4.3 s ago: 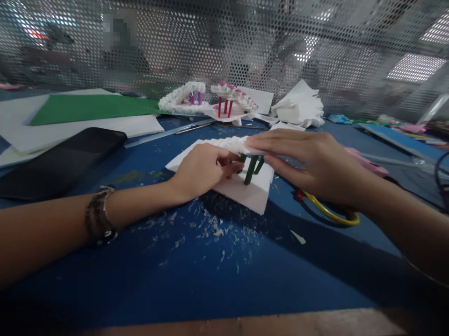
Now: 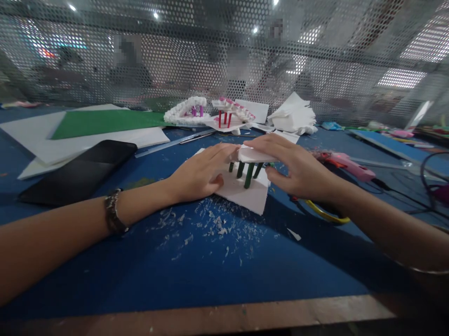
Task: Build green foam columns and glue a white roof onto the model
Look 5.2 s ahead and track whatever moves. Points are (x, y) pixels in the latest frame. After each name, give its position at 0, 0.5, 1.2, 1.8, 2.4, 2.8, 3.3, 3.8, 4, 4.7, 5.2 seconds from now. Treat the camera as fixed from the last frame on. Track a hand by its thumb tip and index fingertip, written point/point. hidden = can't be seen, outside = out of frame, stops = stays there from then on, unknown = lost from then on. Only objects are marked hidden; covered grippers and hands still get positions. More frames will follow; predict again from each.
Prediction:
green foam column: (249, 176) (249, 176) (249, 176) (249, 176) (255, 171) (250, 169) (239, 176) (237, 179) (237, 179) (241, 173) (237, 179)
left hand: (221, 174)/(241, 152) (220, 176)/(248, 151) (214, 176)/(246, 155) (220, 177)/(247, 153) (229, 178)/(231, 174) (235, 171)/(234, 170) (235, 169)/(234, 175) (235, 173)/(231, 177) (234, 174)/(233, 176) (231, 167)/(229, 169) (244, 174)/(245, 171)
right hand: (269, 167)/(240, 149) (270, 167)/(245, 153) (273, 166)/(248, 157) (270, 168)/(246, 152) (279, 157)/(266, 144) (275, 155)/(267, 149) (267, 162)/(261, 156) (263, 166)/(259, 160) (265, 167)/(261, 160) (268, 161)/(263, 158) (261, 167)/(256, 160)

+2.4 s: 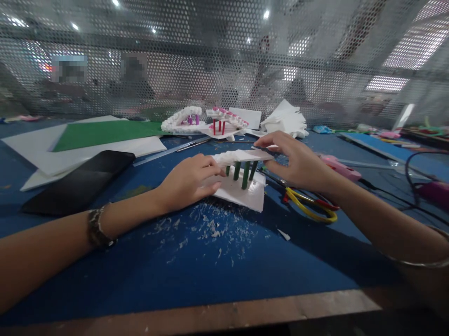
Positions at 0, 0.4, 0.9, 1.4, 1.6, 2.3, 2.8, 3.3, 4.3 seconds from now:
white foam staircase model with green columns: (227, 177) (228, 178) (222, 185) (220, 188) (221, 188) (221, 184) (220, 187) (220, 185) (215, 185)
green foam column: (246, 175) (241, 174) (230, 180) (229, 183) (229, 183) (232, 178) (229, 183) (228, 185) (229, 187)
left hand: (221, 183)/(224, 179) (226, 176)/(226, 175) (226, 174)/(227, 180) (227, 178)/(224, 182) (226, 179)/(226, 181) (222, 173)/(222, 175) (234, 179)/(236, 176) (234, 181)/(230, 191) (235, 183)/(231, 198)
right hand: (266, 162)/(254, 150) (262, 160)/(254, 155) (254, 166)/(249, 162) (251, 170)/(247, 165) (252, 171)/(249, 165) (256, 166)/(251, 163) (249, 171)/(245, 165) (245, 176)/(240, 167) (242, 173)/(234, 166)

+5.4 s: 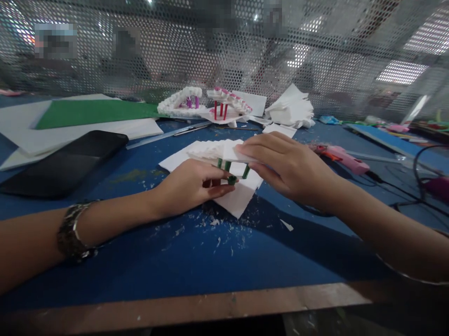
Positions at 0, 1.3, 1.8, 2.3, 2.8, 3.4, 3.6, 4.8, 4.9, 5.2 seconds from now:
green foam column: (232, 179) (242, 196) (227, 199) (228, 197) (228, 192) (236, 173) stops
left hand: (235, 187)/(234, 189) (237, 195)/(241, 191) (225, 199)/(233, 196) (223, 200)/(232, 195) (226, 194)/(235, 189) (239, 174)/(225, 190) (237, 170)/(230, 186) (225, 173)/(222, 174) (218, 168)/(215, 170) (216, 162)/(212, 159)
right hand: (250, 165)/(236, 157) (253, 162)/(236, 149) (252, 163)/(235, 151) (246, 161)/(233, 149) (248, 160)/(231, 150) (246, 158)/(232, 147) (247, 159)/(232, 148) (251, 170)/(233, 145) (251, 170)/(234, 147) (254, 170)/(235, 152)

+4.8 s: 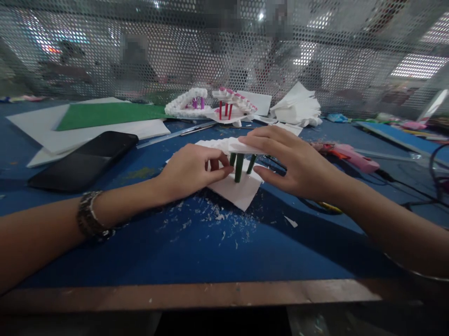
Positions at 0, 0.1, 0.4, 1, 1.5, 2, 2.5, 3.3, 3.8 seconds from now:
white foam staircase model with green columns: (222, 168) (222, 169) (222, 171) (225, 169) (233, 143) (232, 164) (230, 170) (231, 176) (232, 181)
green foam column: (239, 168) (239, 168) (239, 168) (240, 168) (260, 138) (273, 151) (272, 155) (272, 163) (271, 178)
left hand: (230, 170)/(227, 171) (223, 165)/(220, 168) (221, 159)/(218, 157) (227, 164)/(250, 135) (252, 126)/(246, 130) (262, 141)/(249, 138) (260, 143)/(257, 136) (260, 151)/(256, 143) (262, 162)/(255, 149)
right hand: (256, 167)/(237, 143) (255, 167)/(239, 145) (258, 167)/(239, 150) (267, 159)/(258, 124) (307, 111)/(300, 122) (266, 148)/(274, 163) (266, 151)/(274, 168) (266, 161)/(273, 175) (266, 177)/(266, 186)

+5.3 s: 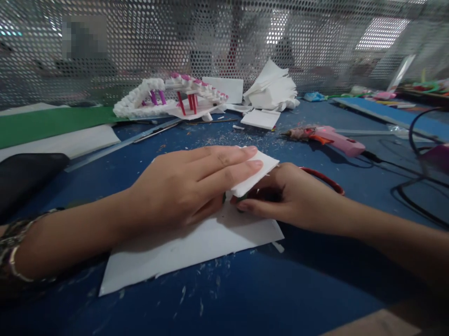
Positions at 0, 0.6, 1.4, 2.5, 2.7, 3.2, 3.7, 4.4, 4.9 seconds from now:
white foam staircase model with green columns: (200, 215) (198, 215) (197, 210) (198, 191) (197, 193) (199, 190) (198, 194) (200, 201) (200, 197)
green foam column: hidden hidden (242, 201) (234, 176) (235, 176) (238, 163) (238, 172) (240, 181) (234, 175)
left hand: (221, 187)/(264, 174) (222, 192)/(263, 174) (203, 193)/(235, 145) (202, 177)/(217, 135) (210, 177)/(222, 128) (211, 155)/(217, 130) (213, 161)/(222, 135) (214, 186)/(228, 174) (213, 184)/(226, 182)
right hand: (241, 207)/(247, 216) (240, 210)/(237, 213) (237, 216)/(243, 208) (240, 189)/(234, 176) (245, 188)/(239, 176) (239, 182)/(238, 179) (231, 189)/(225, 190) (238, 194)/(229, 195) (242, 194)/(235, 198)

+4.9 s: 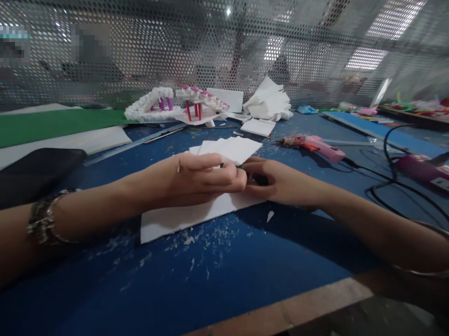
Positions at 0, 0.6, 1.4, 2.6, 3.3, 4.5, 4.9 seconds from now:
white foam staircase model with green columns: (207, 189) (202, 182) (197, 170) (202, 176) (201, 175) (201, 177) (202, 179)
green foam column: (236, 172) (231, 166) (227, 157) (231, 159) (231, 159) (231, 161) (232, 165)
pink hot glue gun: (316, 147) (312, 144) (301, 131) (264, 150) (267, 150) (267, 153) (270, 153)
left hand: (220, 176)/(229, 177) (213, 162)/(236, 163) (213, 153)/(219, 144) (206, 149)/(212, 150) (205, 147)/(213, 152) (213, 153)/(211, 156) (213, 156)/(222, 156)
right hand: (242, 188)/(236, 191) (304, 153)/(320, 157) (313, 139)/(321, 143) (264, 166)/(279, 166) (266, 164)/(273, 160) (269, 169)/(282, 173) (268, 170)/(283, 173)

